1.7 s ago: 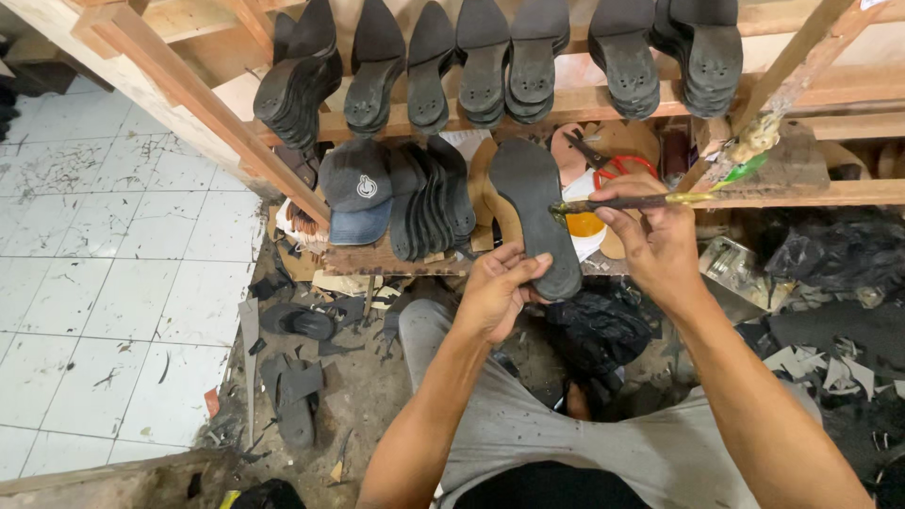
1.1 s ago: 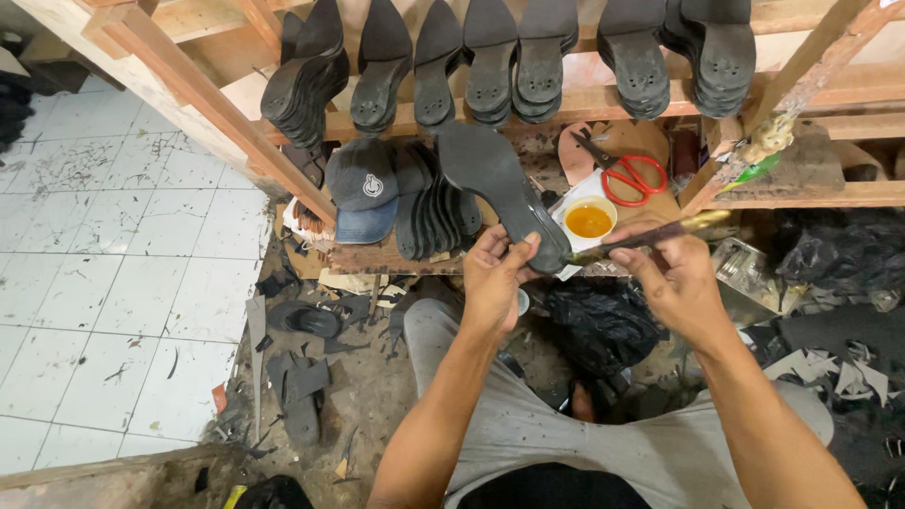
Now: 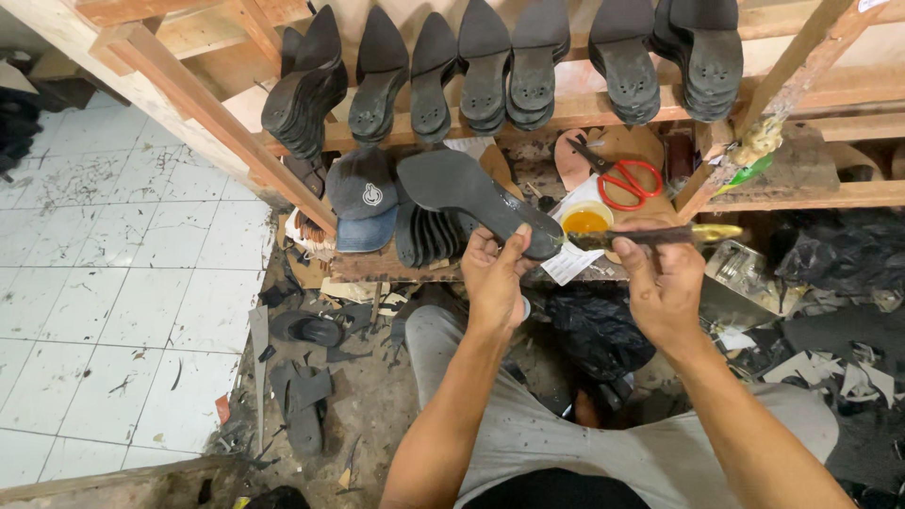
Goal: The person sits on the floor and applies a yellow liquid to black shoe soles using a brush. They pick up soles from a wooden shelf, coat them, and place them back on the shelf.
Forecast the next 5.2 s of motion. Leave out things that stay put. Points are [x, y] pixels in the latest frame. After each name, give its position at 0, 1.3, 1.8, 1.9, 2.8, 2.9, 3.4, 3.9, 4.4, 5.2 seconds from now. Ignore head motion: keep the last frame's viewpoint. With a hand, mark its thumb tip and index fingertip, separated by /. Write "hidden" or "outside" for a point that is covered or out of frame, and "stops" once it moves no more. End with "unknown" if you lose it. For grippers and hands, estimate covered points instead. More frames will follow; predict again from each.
glue brush with yellow-tipped handle: [655, 235] [683, 204] [642, 195] [625, 209] [710, 215] [677, 211] [659, 189] [622, 293] [624, 201] [598, 206]
black pointed shoe sole: [478, 201] [540, 257] [561, 286] [550, 278] [549, 232] [549, 231] [550, 241] [514, 226] [532, 231] [479, 245]
left hand: [524, 231]/[510, 223] [527, 211]/[514, 188] [542, 223]/[541, 204] [537, 219]/[534, 203] [567, 287]/[561, 249] [558, 286]/[556, 254] [558, 282]/[554, 257] [534, 251]/[525, 234] [547, 265]/[538, 246] [476, 282]/[467, 268]
right hand: [612, 241]/[612, 230] [635, 208]/[638, 195] [606, 209]/[603, 199] [598, 233]/[596, 222] [657, 217]/[657, 209] [642, 223]/[639, 212] [625, 216]/[616, 210] [585, 294]/[590, 280] [592, 221]/[593, 210] [586, 216]/[592, 208]

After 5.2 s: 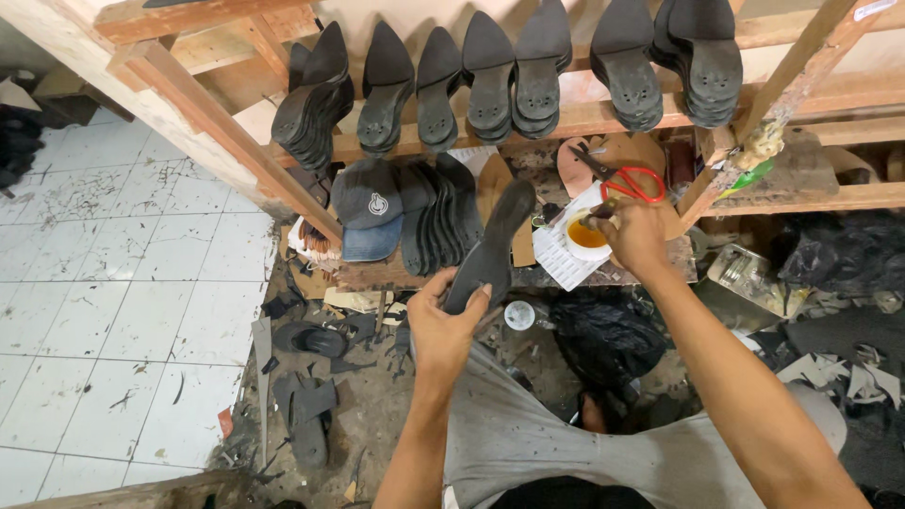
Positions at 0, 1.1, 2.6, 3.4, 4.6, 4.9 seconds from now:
glue brush with yellow-tipped handle: [604, 212] [622, 194] [645, 191] [669, 184] [582, 212] [568, 291]
black pointed shoe sole: [489, 252] [560, 293] [498, 265] [564, 231] [569, 244] [569, 238]
left hand: [486, 288]/[477, 275] [552, 258]/[546, 239] [479, 245]/[467, 243] [534, 266]/[524, 255] [544, 280]/[546, 256] [532, 272]/[540, 254]
right hand: [592, 223]/[598, 214] [604, 215]/[611, 214] [625, 202]/[622, 196] [642, 191]/[642, 191] [581, 217]/[578, 211] [587, 292]/[554, 271]

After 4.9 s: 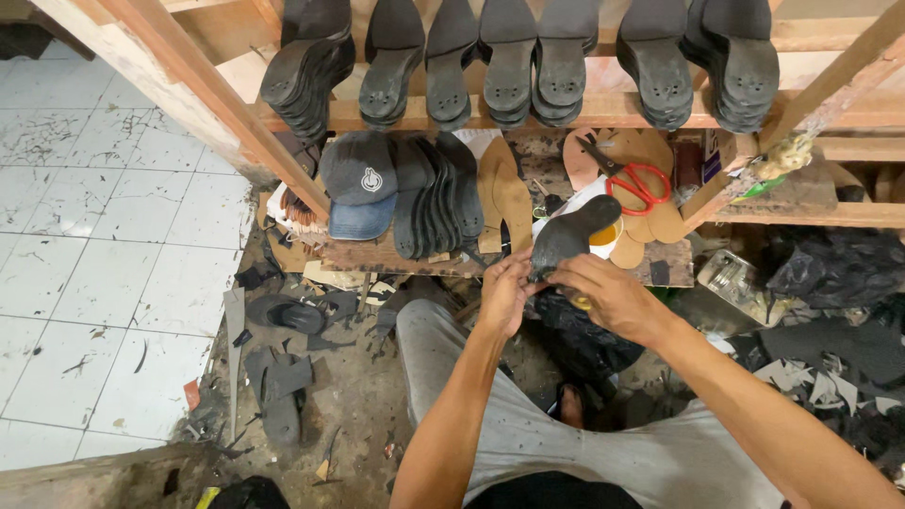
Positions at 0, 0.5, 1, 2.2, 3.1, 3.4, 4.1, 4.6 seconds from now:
glue brush with yellow-tipped handle: [568, 293] [568, 279] [628, 209] [621, 203] [692, 263] [851, 348] outside outside
black pointed shoe sole: [570, 236] [573, 231] [569, 242] [570, 247] [579, 228] [748, 296] outside [821, 179]
left hand: [528, 268]/[538, 250] [536, 272]/[541, 253] [537, 269]/[539, 249] [535, 274]/[540, 255] [532, 273]/[530, 247] [630, 327]/[645, 290] [826, 312]/[812, 286] [778, 212]/[770, 198]
right hand: [588, 295]/[557, 272] [583, 269]/[559, 246] [616, 218]/[622, 213] [606, 218]/[607, 213] [663, 266]/[664, 254] [811, 331]/[816, 314] outside outside

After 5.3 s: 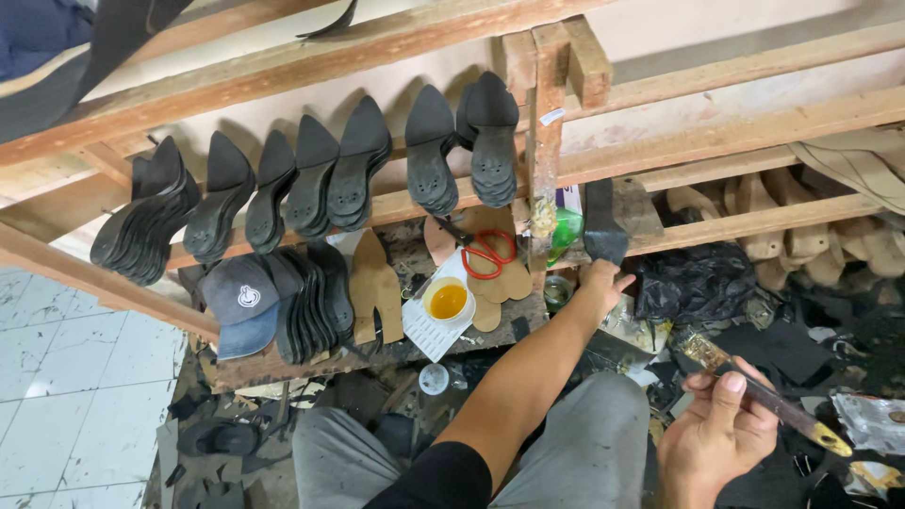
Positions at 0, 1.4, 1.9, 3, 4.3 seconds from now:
glue brush with yellow-tipped handle: [764, 394] [448, 290] [451, 291] [423, 287] [406, 325]
black pointed shoe sole: [602, 223] [552, 262] stops
black pointed shoe sole: [334, 286] [331, 285] [380, 318] [375, 317] [380, 407]
left hand: [618, 260]/[606, 247] [326, 301]/[322, 295] [368, 359]/[374, 338] [367, 351]/[376, 337] [374, 360]/[370, 336]
right hand: [738, 377]/[734, 368] [437, 306]/[440, 298] [441, 298]/[452, 292] [410, 311]/[407, 307] [384, 333]/[378, 322]

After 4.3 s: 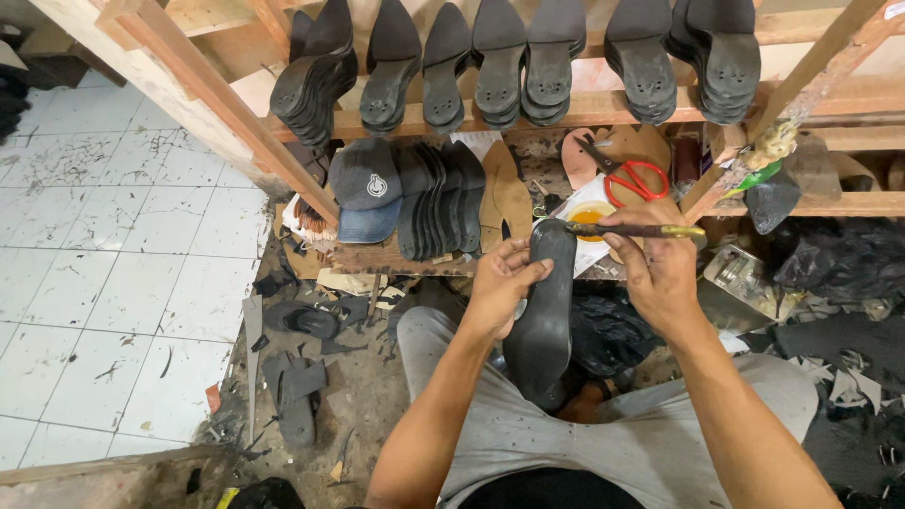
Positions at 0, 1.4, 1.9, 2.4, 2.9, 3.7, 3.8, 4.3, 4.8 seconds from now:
glue brush with yellow-tipped handle: [636, 230] [666, 200] [633, 241] [626, 230] [616, 198] [618, 163] [609, 179] [582, 273] [640, 207]
black pointed shoe sole: [544, 311] [566, 264] [532, 246] [486, 237] [497, 254] [548, 282] [545, 272] [529, 270] [501, 244]
left hand: [550, 266]/[543, 242] [562, 293]/[563, 267] [538, 262]/[536, 250] [504, 251]/[493, 235] [492, 266]/[469, 232] [544, 241]/[548, 223] [536, 233]/[539, 220] [510, 226]/[511, 219] [464, 237]/[456, 238]
right hand: [604, 236]/[603, 223] [641, 218]/[635, 211] [605, 254]/[602, 247] [603, 242]/[603, 236] [607, 209]/[611, 204] [594, 188]/[596, 176] [594, 199]/[592, 186] [570, 286]/[567, 276] [615, 215]/[612, 211]

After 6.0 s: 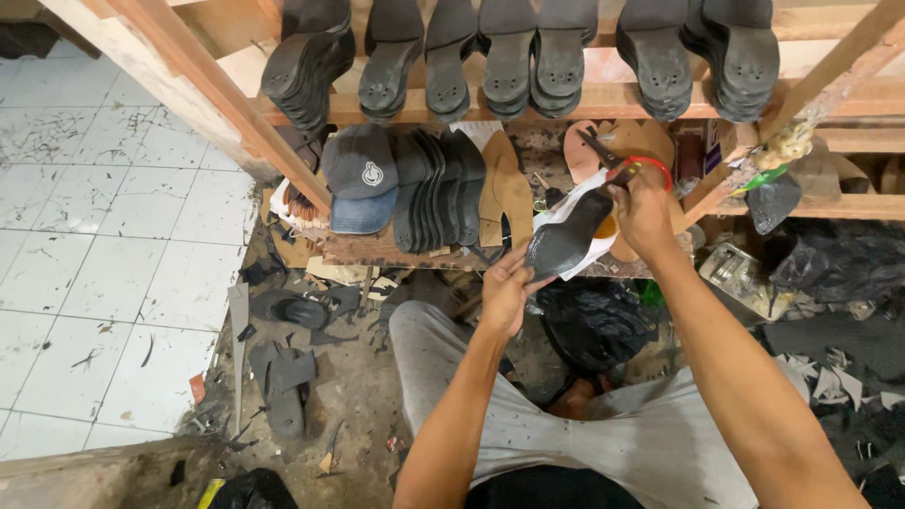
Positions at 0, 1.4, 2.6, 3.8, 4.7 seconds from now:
glue brush with yellow-tipped handle: [622, 178] [612, 185] [688, 218] [656, 184] [621, 200]
black pointed shoe sole: [568, 238] [566, 240] [575, 241] [567, 256] [561, 254]
left hand: [530, 273]/[534, 245] [533, 271]/[538, 244] [540, 292]/[554, 265] [539, 303]/[534, 270] [537, 298]/[532, 264]
right hand: [614, 189]/[615, 179] [606, 195]/[613, 183] [664, 215]/[662, 217] [640, 187]/[646, 195] [611, 208]/[612, 196]

